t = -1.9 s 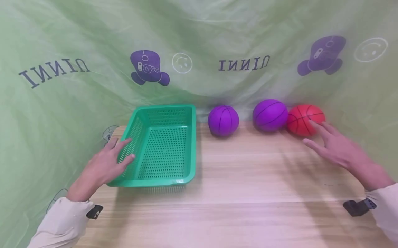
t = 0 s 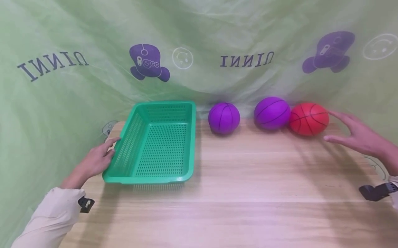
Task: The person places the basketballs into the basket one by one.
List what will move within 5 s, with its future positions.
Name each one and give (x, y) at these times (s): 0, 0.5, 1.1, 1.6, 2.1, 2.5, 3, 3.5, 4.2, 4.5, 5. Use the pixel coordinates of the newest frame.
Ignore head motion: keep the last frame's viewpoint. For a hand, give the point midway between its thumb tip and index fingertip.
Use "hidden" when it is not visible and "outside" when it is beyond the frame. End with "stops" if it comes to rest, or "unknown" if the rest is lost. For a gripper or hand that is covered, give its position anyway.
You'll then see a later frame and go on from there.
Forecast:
red basketball: (309, 119) (309, 119) (309, 119) (309, 119) (309, 119) (309, 118) (310, 119) (315, 123) (313, 131) (312, 134) (305, 138)
right hand: (329, 122) (333, 121) (336, 121) (333, 118) (324, 112) (318, 111) (317, 111) (320, 114) (319, 124) (318, 127) (312, 131)

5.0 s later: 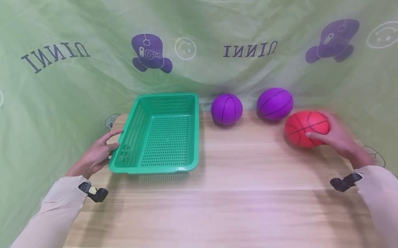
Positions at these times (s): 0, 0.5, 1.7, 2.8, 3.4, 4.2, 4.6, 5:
red basketball: (307, 129) (299, 130) (283, 134) (260, 129) (244, 127) (223, 126) (212, 124) (199, 128)
right hand: (314, 122) (307, 123) (288, 127) (264, 123) (248, 122) (227, 122) (216, 120) (202, 125)

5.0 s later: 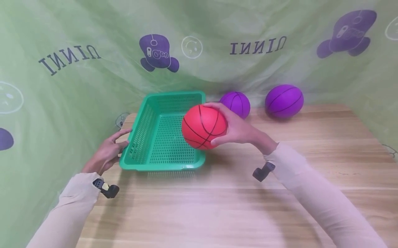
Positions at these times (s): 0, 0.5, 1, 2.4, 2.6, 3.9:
red basketball: (204, 127) (192, 130) (182, 138) (178, 146) (177, 147) (181, 146)
right hand: (207, 123) (193, 128) (180, 137) (174, 153) (173, 154) (183, 137)

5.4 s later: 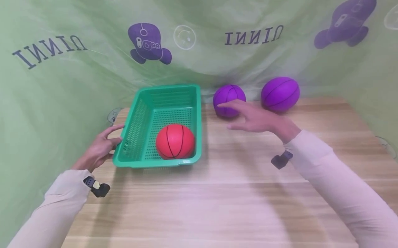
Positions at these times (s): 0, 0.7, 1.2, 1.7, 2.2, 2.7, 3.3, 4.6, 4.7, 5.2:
right hand: (223, 116) (250, 103) (275, 96) (293, 91) (313, 87) (322, 83) (324, 85) (288, 83) (286, 83) (282, 82)

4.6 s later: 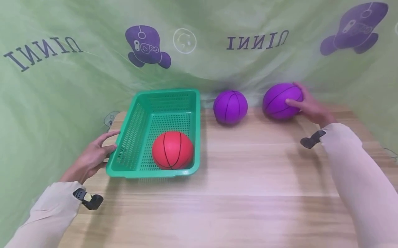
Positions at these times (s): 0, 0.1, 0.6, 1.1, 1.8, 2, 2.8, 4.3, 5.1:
purple basketball: (283, 101) (282, 100) (279, 100) (283, 104) (276, 110) (273, 112) (257, 105) (206, 96) (182, 97)
right hand: (292, 89) (290, 89) (286, 89) (290, 93) (283, 99) (280, 100) (262, 93) (208, 85) (180, 89)

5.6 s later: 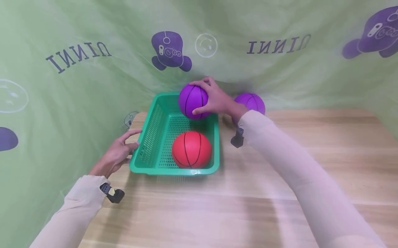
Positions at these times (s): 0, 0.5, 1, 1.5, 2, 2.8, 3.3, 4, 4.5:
purple basketball: (195, 101) (194, 107) (194, 110) stops
right hand: (191, 97) (188, 103) (187, 106) (186, 110) (186, 109) (206, 104) (234, 102) (264, 103) (281, 103)

